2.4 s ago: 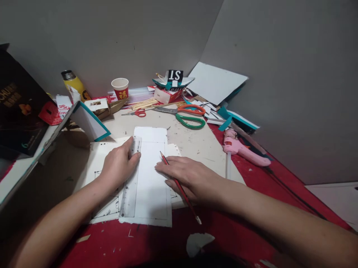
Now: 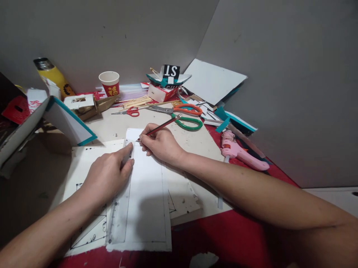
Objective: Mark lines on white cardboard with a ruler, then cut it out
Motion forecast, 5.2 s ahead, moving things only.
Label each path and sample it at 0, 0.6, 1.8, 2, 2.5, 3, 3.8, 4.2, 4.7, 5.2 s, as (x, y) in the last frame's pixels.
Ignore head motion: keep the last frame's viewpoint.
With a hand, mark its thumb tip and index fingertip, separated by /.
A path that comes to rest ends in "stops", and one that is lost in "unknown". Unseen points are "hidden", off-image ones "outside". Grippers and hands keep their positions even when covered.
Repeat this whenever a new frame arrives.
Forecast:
red pencil: (157, 129) (217, 111) (175, 133) (174, 135) (176, 135) (176, 135) (174, 134) (175, 135) (176, 135) (167, 127)
clear plastic ruler: (121, 194) (114, 195) (102, 186) (102, 189) (110, 187) (113, 187) (111, 191) (111, 189) (113, 188) (111, 191)
left hand: (132, 160)/(130, 146) (129, 154)/(127, 143) (121, 155)/(119, 134) (122, 156)/(118, 134) (124, 160)/(121, 136) (126, 163)/(120, 137) (126, 161)/(119, 138) stops
right hand: (140, 139)/(142, 139) (170, 120)/(168, 121) (148, 138)/(149, 139) (148, 138)/(148, 140) (147, 139)/(147, 140) (148, 139)/(147, 141) (147, 138)/(148, 140) (148, 138)/(147, 141) (148, 139)/(147, 142) (143, 135)/(143, 139)

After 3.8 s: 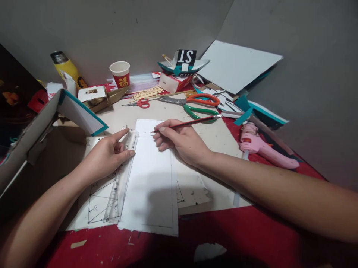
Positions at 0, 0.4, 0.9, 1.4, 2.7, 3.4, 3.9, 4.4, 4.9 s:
red pencil: (186, 124) (186, 125) (188, 125) (178, 117) (161, 118) (161, 118) (168, 108) (235, 114) (218, 125)
clear plastic ruler: (121, 177) (122, 175) (123, 175) (121, 178) (120, 178) (120, 178) (120, 178) (136, 192) (161, 179)
left hand: (136, 151)/(129, 129) (134, 151)/(129, 130) (134, 152)/(130, 131) (133, 151)/(128, 130) (133, 150)/(129, 131) (133, 151)/(129, 131) (134, 150)/(129, 131) (151, 150)/(141, 128) (170, 152)/(159, 129)
right hand: (157, 128)/(158, 130) (157, 129)/(157, 131) (158, 129)/(157, 132) (152, 125)/(152, 129) (144, 129)/(144, 133) (145, 129)/(145, 132) (146, 117)/(146, 120) (193, 118)/(190, 120) (185, 129)/(183, 130)

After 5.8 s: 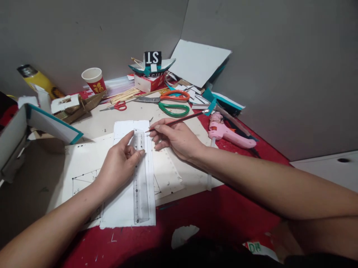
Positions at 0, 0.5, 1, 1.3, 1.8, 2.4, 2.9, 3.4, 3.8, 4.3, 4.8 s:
red pencil: (178, 121) (179, 120) (174, 121) (173, 121) (172, 122) (181, 125) (181, 144) (182, 151) (177, 151) (193, 122) (201, 104)
clear plastic ruler: (141, 177) (141, 177) (141, 176) (141, 177) (141, 177) (130, 165) (135, 170) (139, 171) (139, 171) (150, 138) (173, 122)
large teal-edged flattened cardboard box: (22, 134) (22, 134) (22, 134) (22, 134) (22, 134) (22, 134) (22, 134) outside hidden outside outside
left hand: (144, 150)/(134, 131) (145, 150)/(135, 132) (144, 151)/(136, 132) (143, 151)/(136, 132) (143, 151)/(137, 133) (128, 132)/(116, 115) (124, 143)/(114, 112) outside outside outside outside
right hand: (154, 127)/(152, 128) (155, 126)/(153, 127) (151, 129)/(150, 129) (151, 130)/(150, 130) (152, 130)/(150, 130) (153, 122)/(149, 123) (132, 166)/(135, 154) (130, 166)/(136, 153) (131, 164)/(136, 155) (146, 124)/(146, 120) (168, 97)/(160, 90)

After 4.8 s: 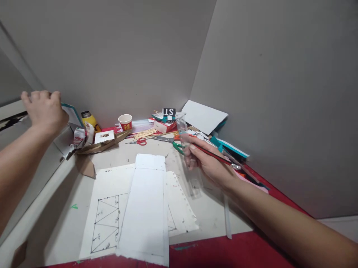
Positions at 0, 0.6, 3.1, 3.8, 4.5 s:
red pencil: (211, 153) (190, 188) (195, 197) (188, 189) (174, 195)
clear plastic ruler: (190, 162) (165, 187) (170, 202) stops
large teal-edged flattened cardboard box: (36, 164) (44, 148) (20, 172) (20, 157) (20, 157)
left hand: (62, 109)/(59, 99) (131, 147)/(137, 142) (50, 120)/(55, 124) (81, 124)/(83, 128) (128, 151)/(128, 154)
right hand: (187, 145)/(180, 138) (172, 181)/(160, 177) (188, 194)/(180, 195) (181, 180)/(168, 177) (178, 190)/(172, 191)

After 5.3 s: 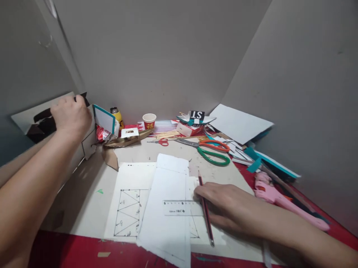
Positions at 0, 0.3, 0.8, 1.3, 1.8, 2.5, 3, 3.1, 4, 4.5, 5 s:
red pencil: (206, 210) (207, 209) (209, 204) (217, 181) (220, 171) (211, 178) (202, 183) (203, 183) (223, 198) (227, 195) (236, 171)
clear plastic ruler: (189, 208) (192, 208) (195, 201) (204, 179) (206, 171) (195, 179) (191, 180) (188, 179) (207, 184) (202, 214) (204, 214)
white cardboard strip: (167, 208) (167, 208) (167, 208) (167, 208) (177, 216) (194, 222) (196, 219) stops
large teal-edged flattened cardboard box: (64, 164) (58, 159) (69, 160) (113, 144) (113, 144) (113, 144) (113, 144) (113, 144) (113, 144) hidden hidden
left hand: (89, 109)/(80, 104) (70, 103)/(62, 109) (83, 105)/(74, 104) (146, 118)/(147, 108) (166, 161)/(164, 158) (169, 165)/(167, 166) (168, 178)/(171, 182) (167, 193)/(174, 191) (177, 194)/(190, 176) (197, 207)/(197, 186) (202, 209)/(197, 183)
right hand: (210, 210)/(203, 208) (213, 210)/(205, 209) (215, 208)/(208, 205) (222, 188)/(214, 180) (222, 179)/(216, 169) (214, 184)/(205, 177) (200, 183)/(193, 177) (202, 183)/(194, 176) (218, 201)/(221, 187) (220, 187)/(220, 187) (209, 165)/(210, 167)

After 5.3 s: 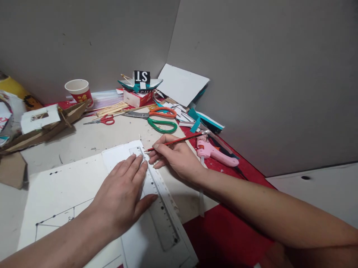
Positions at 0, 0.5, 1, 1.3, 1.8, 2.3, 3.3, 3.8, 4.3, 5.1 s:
red pencil: (176, 141) (173, 143) (173, 143) (173, 143) (172, 143) (172, 142) (173, 141) (177, 145) (175, 152) (181, 149)
clear plastic ruler: (155, 195) (155, 195) (155, 195) (155, 195) (155, 195) (156, 195) (156, 195) (151, 217) (123, 223) (105, 221)
left hand: (153, 194)/(147, 164) (154, 194)/(148, 164) (154, 194)/(147, 164) (155, 194)/(148, 164) (154, 193)/(150, 161) (154, 193)/(148, 163) (154, 193)/(148, 164) (155, 216)/(137, 180) (131, 218)/(118, 181) (107, 213)/(101, 172)
right hand: (151, 145)/(155, 148) (150, 146)/(153, 151) (150, 146)/(152, 150) (150, 147)/(151, 150) (151, 147)/(152, 152) (151, 149)/(153, 154) (152, 149)/(155, 153) (151, 141)/(146, 147) (145, 151)/(141, 153) (138, 153)/(134, 158)

